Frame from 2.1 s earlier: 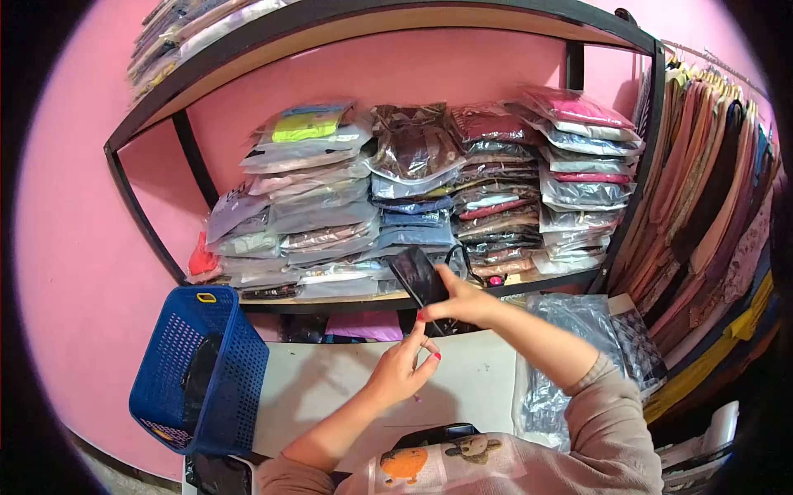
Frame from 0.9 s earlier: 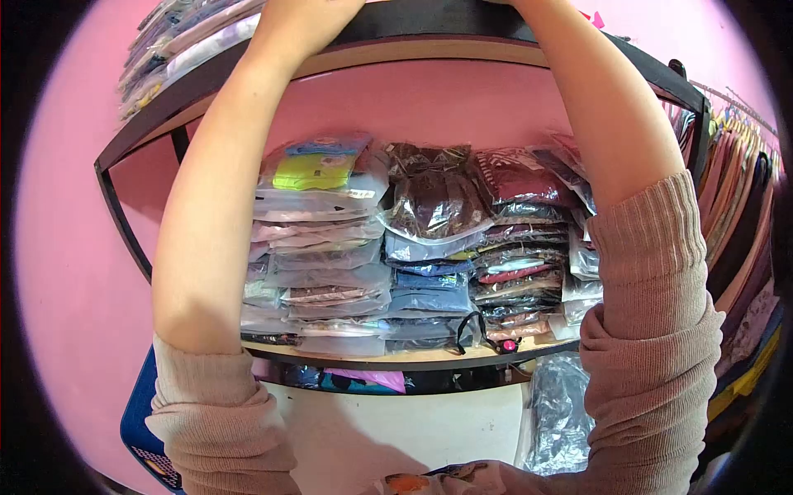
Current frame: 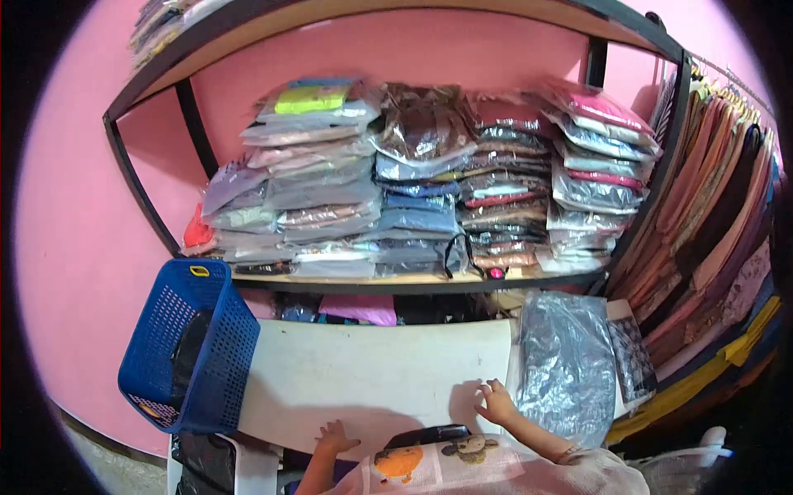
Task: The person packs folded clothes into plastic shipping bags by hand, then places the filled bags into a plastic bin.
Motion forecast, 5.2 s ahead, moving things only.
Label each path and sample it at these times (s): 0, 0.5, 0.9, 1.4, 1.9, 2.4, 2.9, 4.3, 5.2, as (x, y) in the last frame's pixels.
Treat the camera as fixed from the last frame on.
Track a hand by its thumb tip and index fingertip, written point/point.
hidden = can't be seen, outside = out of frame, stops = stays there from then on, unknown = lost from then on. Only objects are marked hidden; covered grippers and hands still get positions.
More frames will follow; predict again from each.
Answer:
purple garment in clear plastic bag: (424, 125) (424, 125) (424, 125) (424, 125) (423, 125) (420, 133) (423, 176) (385, 397) (420, 389)
left hand: (362, 443)/(337, 418) (391, 444)/(378, 432) (418, 468)/(413, 467) (400, 452)/(388, 452) (385, 451)/(368, 445) (386, 451)/(369, 446) (383, 445)/(368, 443) (378, 433)/(371, 433) (374, 403)/(361, 384)
right hand: (475, 406)/(481, 387) (498, 422)/(505, 398) (506, 413)/(515, 387) (456, 212)/(455, 187) (435, 174)/(445, 163) (447, 171)/(448, 169) (516, 233)/(482, 228) (429, 280)/(425, 281) (468, 409)/(476, 407)

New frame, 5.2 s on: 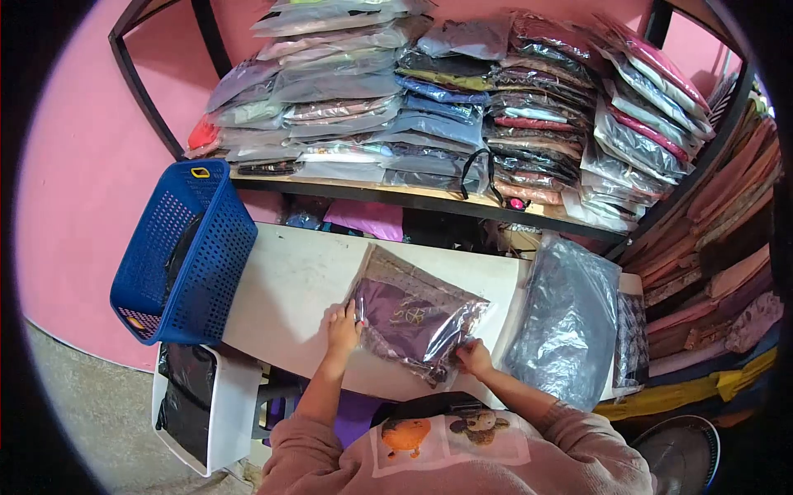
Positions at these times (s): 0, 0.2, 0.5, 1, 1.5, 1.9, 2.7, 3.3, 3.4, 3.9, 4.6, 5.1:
purple garment in clear plastic bag: (413, 316) (406, 342) (414, 354) (412, 332) (406, 231) (403, 265) (400, 305) (397, 301) stops
left hand: (361, 324)/(351, 301) (363, 367)/(353, 367) (384, 318)/(377, 312) (385, 274)/(383, 266) (319, 220)/(313, 216) (319, 224)/(314, 222) (351, 350)/(349, 347) (357, 325)/(345, 318) (370, 326)/(355, 311) (397, 319)/(385, 290) stops
right hand: (459, 349)/(468, 348) (466, 344)/(472, 342) (478, 362)/(482, 359) (477, 308)/(479, 307) (485, 200)/(486, 197) (476, 202)/(479, 201) (461, 330)/(467, 329) (448, 300)/(455, 294) (446, 301)/(453, 290) (414, 314)/(411, 287) stops

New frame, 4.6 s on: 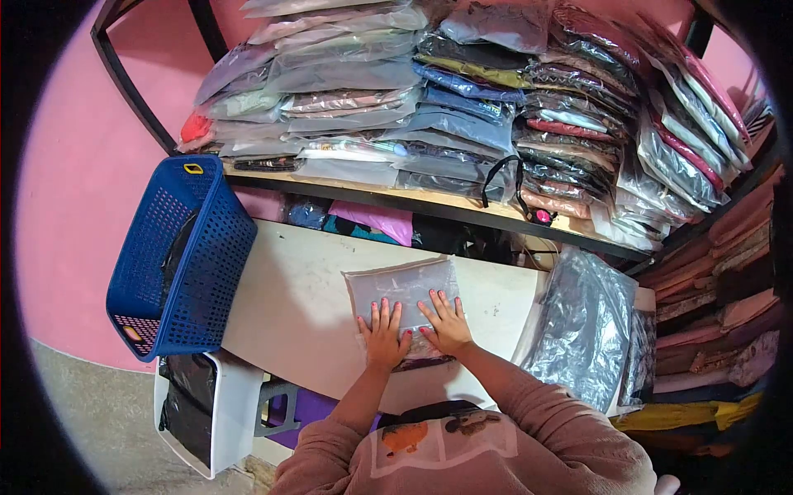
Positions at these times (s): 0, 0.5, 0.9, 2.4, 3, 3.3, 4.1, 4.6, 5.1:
purple garment in clear plastic bag: (404, 309) (404, 309) (404, 309) (363, 333) (354, 335) stops
left hand: (408, 333)/(397, 305) (407, 331)/(396, 304) (406, 332)/(395, 305) (306, 299)/(292, 287) (368, 361)/(353, 335) (398, 373)/(384, 349) (523, 417)/(520, 409) (526, 422)/(527, 410) (520, 427)/(523, 413)
right hand: (423, 330)/(421, 304) (423, 329)/(421, 303) (426, 331)/(423, 303) (467, 341)/(468, 326) (521, 432)/(526, 427) (538, 421)/(548, 406) (545, 408)/(548, 397) (552, 412)/(551, 404) (548, 397)/(548, 391)

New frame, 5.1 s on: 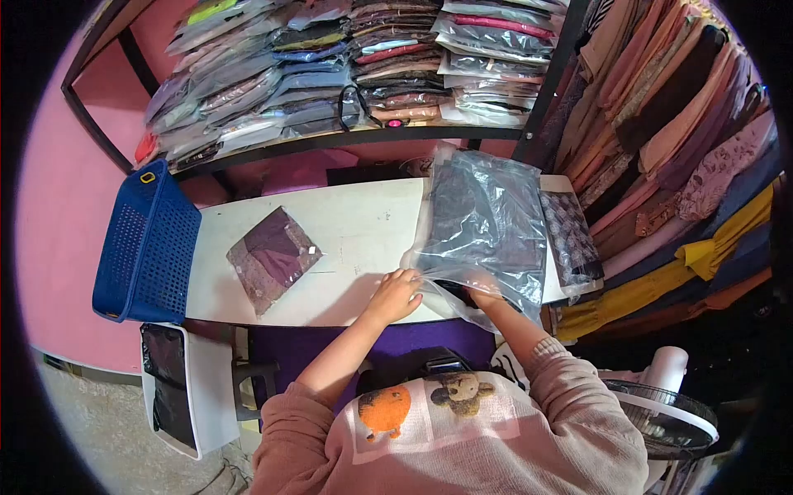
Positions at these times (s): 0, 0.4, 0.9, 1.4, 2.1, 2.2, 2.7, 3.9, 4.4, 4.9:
purple garment in clear plastic bag: (274, 257) (274, 257) (274, 257) (274, 257) (274, 257) (274, 257) (274, 257) (353, 250) (356, 242) (360, 233)
black plastic shipping bag: hidden hidden (479, 290) (466, 276) (358, 207) (323, 211) (187, 239) (232, 251) stops
left hand: (420, 296)/(420, 284) (423, 295)/(424, 279) (424, 297)/(428, 275) (438, 263)/(442, 254) (310, 217)/(319, 215) (266, 209)/(270, 216) (167, 270)/(167, 257) (261, 276)/(245, 256) (318, 233)/(304, 230) (333, 233)/(341, 240)
right hand: (465, 282)/(466, 279) (471, 283)/(473, 280) (464, 303)/(468, 299) (442, 252)/(448, 224) (338, 159)/(335, 129) (301, 161)/(298, 136) (231, 220)/(218, 208) (371, 216)/(390, 202) (372, 220)/(377, 207) (334, 251)/(322, 210)

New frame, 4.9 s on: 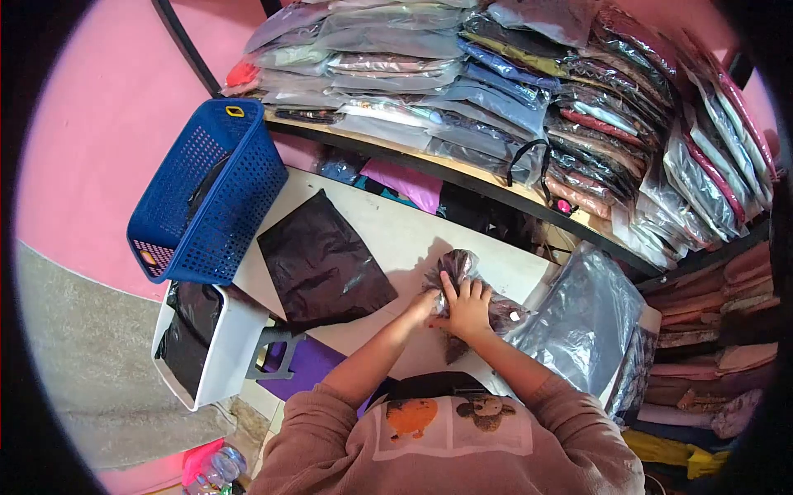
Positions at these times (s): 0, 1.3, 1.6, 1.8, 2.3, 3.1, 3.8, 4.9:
purple garment in clear plastic bag: (468, 301) (468, 297) (469, 299) (426, 305) (420, 311) (440, 303) (417, 319) (379, 303)
black plastic shipping bag: (322, 264) (317, 268) (332, 276) (340, 277) (332, 272) (362, 260) (368, 263) (377, 254)
left hand: (442, 290)/(444, 296) (352, 297)/(348, 291) (373, 295)/(368, 289) (381, 293)/(386, 291) (367, 284)/(367, 277) (403, 321)/(411, 304) (367, 336)/(357, 330) (302, 282)/(309, 284)
right hand: (438, 319)/(446, 272) (453, 297)/(449, 269) (457, 296)/(452, 269) (422, 316)/(402, 292) (403, 318)/(384, 298) (375, 300)/(374, 289) (455, 278)/(458, 268) (451, 263)/(454, 270)

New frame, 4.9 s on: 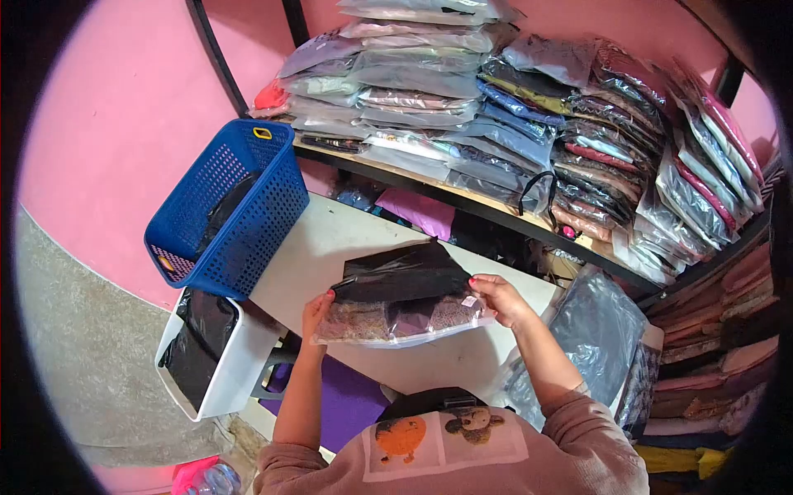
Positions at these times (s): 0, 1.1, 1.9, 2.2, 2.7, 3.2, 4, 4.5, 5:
purple garment in clear plastic bag: (403, 318) (385, 287) hidden hidden hidden hidden hidden hidden hidden
black plastic shipping bag: (399, 275) (382, 294) (409, 320) (406, 316) (406, 316) (406, 316) (406, 316) (406, 309) (397, 266)
left hand: (329, 296)/(335, 299) (304, 266)/(314, 282) (358, 325)/(346, 314) (403, 321)/(383, 294) (405, 324)/(386, 296) (401, 318)/(384, 292) (383, 294)/(366, 270) (357, 299)/(339, 278) (323, 284)/(311, 273)
right hand: (470, 281)/(473, 287) (464, 253)/(466, 266) (464, 315)/(471, 303) (407, 314)/(402, 287) (407, 316)/(402, 290) (404, 308)/(400, 284) (389, 287)/(387, 261) (423, 288)/(428, 273) (358, 305)/(360, 287)

